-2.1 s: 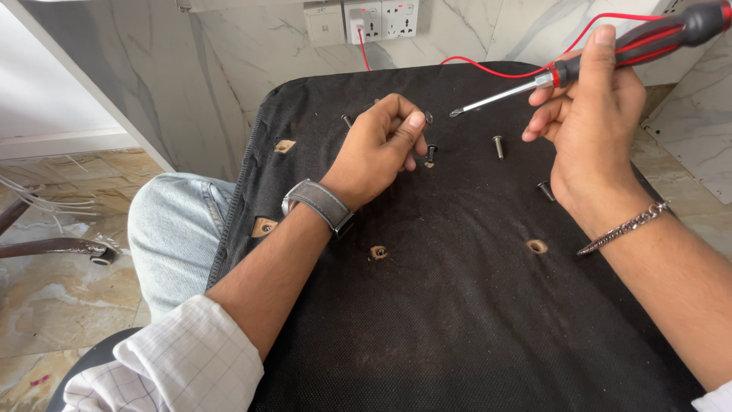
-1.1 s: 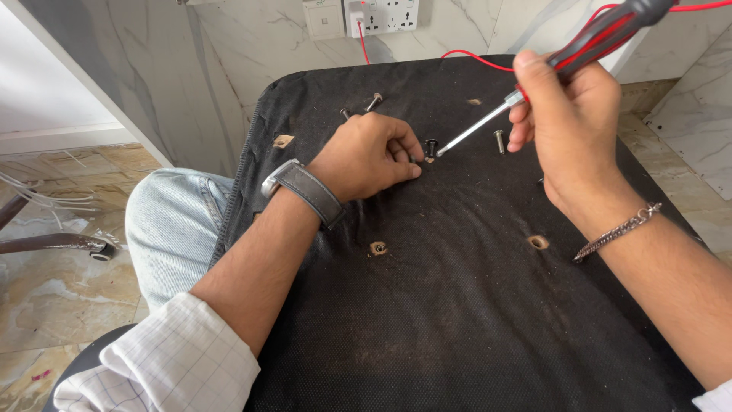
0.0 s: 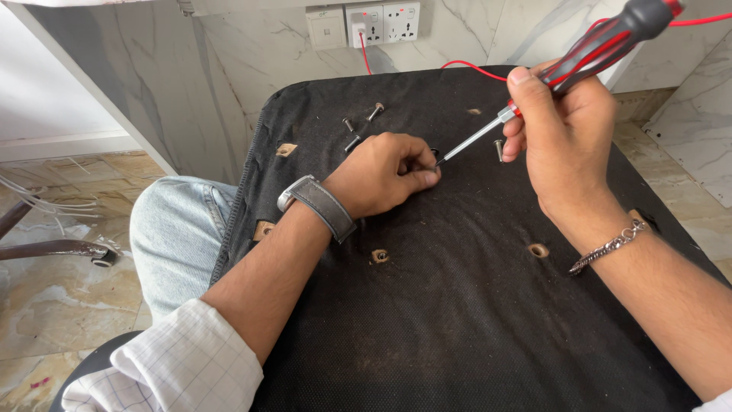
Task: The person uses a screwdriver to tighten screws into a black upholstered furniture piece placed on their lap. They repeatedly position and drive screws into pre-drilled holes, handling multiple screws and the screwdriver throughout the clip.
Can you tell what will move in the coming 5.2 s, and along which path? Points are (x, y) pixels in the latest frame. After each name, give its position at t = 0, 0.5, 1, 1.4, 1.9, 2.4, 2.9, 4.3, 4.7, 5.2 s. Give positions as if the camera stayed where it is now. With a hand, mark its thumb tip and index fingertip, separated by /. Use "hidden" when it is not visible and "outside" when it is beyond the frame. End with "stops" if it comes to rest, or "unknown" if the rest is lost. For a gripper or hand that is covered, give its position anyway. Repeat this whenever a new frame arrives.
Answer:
red and black screwdriver: (555, 80) (536, 87) (521, 92) (531, 89) (526, 88) (526, 89) (528, 83) (528, 134) (527, 124) (524, 138)
dark metal screw: (438, 171) (437, 183) (437, 185) (436, 187) (440, 184) (439, 185) (431, 178) (433, 183) stops
right hand: (519, 72)/(517, 92) (495, 86)/(493, 103) (481, 98)/(483, 112) (490, 91)/(493, 104) (487, 93)/(487, 111) (488, 95)/(488, 110) (488, 88)/(492, 99) (454, 156)/(468, 171) (458, 153)/(474, 170) (448, 157)/(466, 172)

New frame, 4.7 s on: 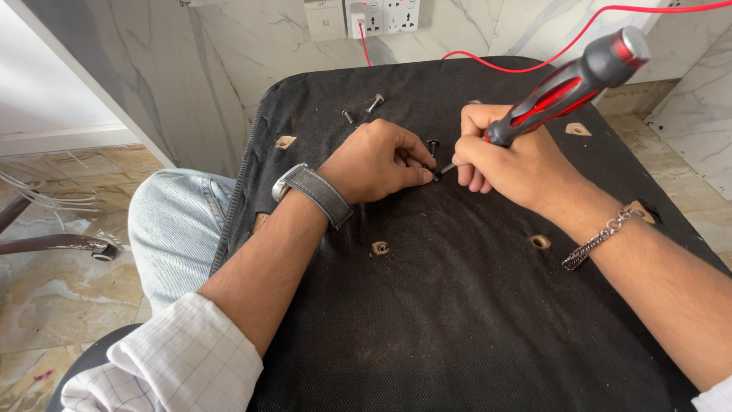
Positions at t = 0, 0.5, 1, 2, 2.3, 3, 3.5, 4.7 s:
red and black screwdriver: (528, 114) (525, 130) (527, 126) (525, 137) (528, 125) (576, 115) (589, 111) (590, 109)
dark metal screw: (433, 176) (434, 176) (436, 177) (429, 172) (425, 175) (418, 171) (425, 93) (429, 108)
left hand: (426, 179)/(429, 167) (427, 179)/(430, 166) (428, 180)/(431, 168) (422, 168)/(431, 163) (423, 166)/(433, 164) (411, 176)/(412, 167) (422, 102)/(429, 95) (437, 116)/(439, 130)
right hand: (457, 146)/(474, 162) (448, 149)/(466, 165) (452, 151)/(464, 165) (445, 159)/(457, 172) (448, 156)/(461, 171) (478, 125)/(480, 140) (483, 108)/(483, 115) (485, 101)/(485, 104)

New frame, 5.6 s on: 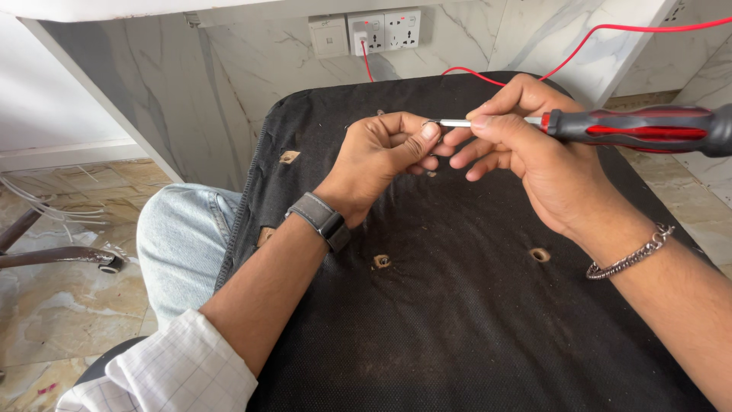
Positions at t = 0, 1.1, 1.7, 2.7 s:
red and black screwdriver: (589, 128) (492, 131) (417, 223) (408, 222)
dark metal screw: (432, 124) hidden (389, 245) (376, 254)
left hand: (433, 131)/(443, 137) (438, 130)/(436, 139) (366, 278)/(359, 240) (381, 268)/(369, 260)
right hand: (487, 114)/(482, 123) (453, 135)/(446, 138) (392, 259)/(403, 252) (376, 247)/(390, 252)

